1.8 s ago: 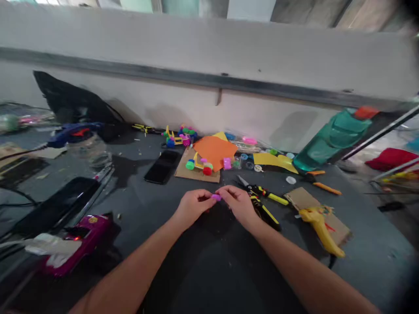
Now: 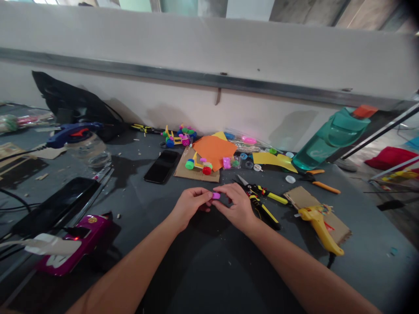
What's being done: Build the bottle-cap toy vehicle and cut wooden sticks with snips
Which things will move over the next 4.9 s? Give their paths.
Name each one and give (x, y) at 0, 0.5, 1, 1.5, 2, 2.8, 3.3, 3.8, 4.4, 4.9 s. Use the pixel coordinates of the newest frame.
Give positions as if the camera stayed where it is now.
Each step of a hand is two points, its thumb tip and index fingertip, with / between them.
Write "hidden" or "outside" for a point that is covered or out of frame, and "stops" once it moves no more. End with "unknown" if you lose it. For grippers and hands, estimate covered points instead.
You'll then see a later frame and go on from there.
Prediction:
right hand: (215, 200)/(213, 191) (217, 198)/(212, 192) (218, 197)/(214, 192) (219, 199)/(211, 188) (220, 199)/(211, 187) (220, 199)/(211, 187) (218, 200)/(210, 186) (216, 198)/(212, 192) (217, 196)/(217, 194) (219, 192)/(220, 189)

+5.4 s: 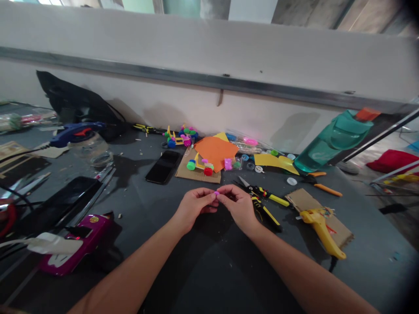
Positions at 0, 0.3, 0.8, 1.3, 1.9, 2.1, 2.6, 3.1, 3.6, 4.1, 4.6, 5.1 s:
right hand: (218, 195)/(218, 193) (218, 195)/(217, 193) (219, 200)/(211, 187) (218, 202)/(210, 187) (218, 200)/(214, 195) (220, 197)/(218, 192) (216, 202)/(215, 192) (218, 200)/(217, 196) (220, 198)/(219, 194) (221, 195)/(221, 196) (222, 197)/(218, 197) (220, 198)/(217, 194)

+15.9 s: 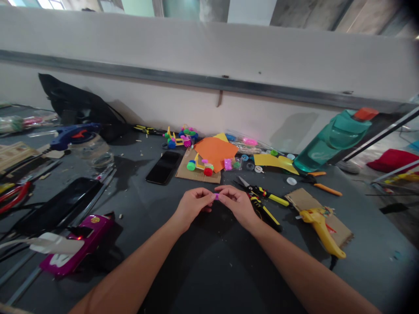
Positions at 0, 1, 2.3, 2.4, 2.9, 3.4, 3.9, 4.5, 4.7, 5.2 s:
small purple bottle cap: (217, 196) (216, 197) (216, 197) (215, 198) (215, 197) (216, 198) (216, 197) (221, 189) stops
left hand: (217, 195)/(214, 200) (217, 196)/(214, 200) (217, 201)/(220, 194) (217, 201)/(220, 194) (217, 201)/(220, 194) (217, 201)/(221, 195) (216, 202)/(223, 192) (218, 207)/(223, 184) stops
right hand: (219, 196)/(219, 199) (218, 197)/(218, 200) (220, 194)/(217, 199) (219, 196)/(218, 201) (219, 196)/(217, 200) (217, 198)/(214, 198) (217, 196)/(214, 194) (223, 189)/(222, 191) stops

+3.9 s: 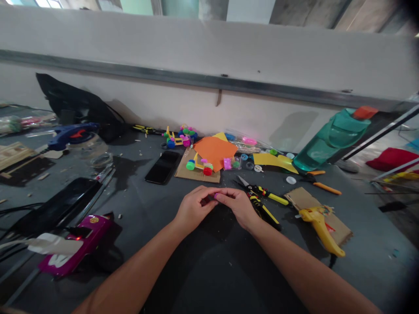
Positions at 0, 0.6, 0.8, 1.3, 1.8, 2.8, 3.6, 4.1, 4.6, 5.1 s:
small purple bottle cap: (215, 196) (221, 189) (222, 189) (222, 188) (223, 188) (222, 187) (223, 188) (219, 192) (216, 197) (216, 195)
left hand: (216, 201)/(222, 191) (217, 207)/(222, 183) (217, 208)/(224, 184) (216, 208)/(224, 184) (216, 208)/(224, 184) (217, 212)/(223, 181) (217, 213)/(224, 182) (216, 205)/(223, 184) (214, 197)/(219, 193) (214, 197)/(217, 193)
right hand: (217, 196)/(213, 194) (223, 189)/(221, 190) (223, 189)/(221, 189) (224, 189)/(221, 189) (224, 188)/(222, 189) (225, 188)/(223, 188) (224, 188)/(222, 189) (221, 191)/(219, 194) (220, 192)/(217, 199) (222, 189)/(220, 199)

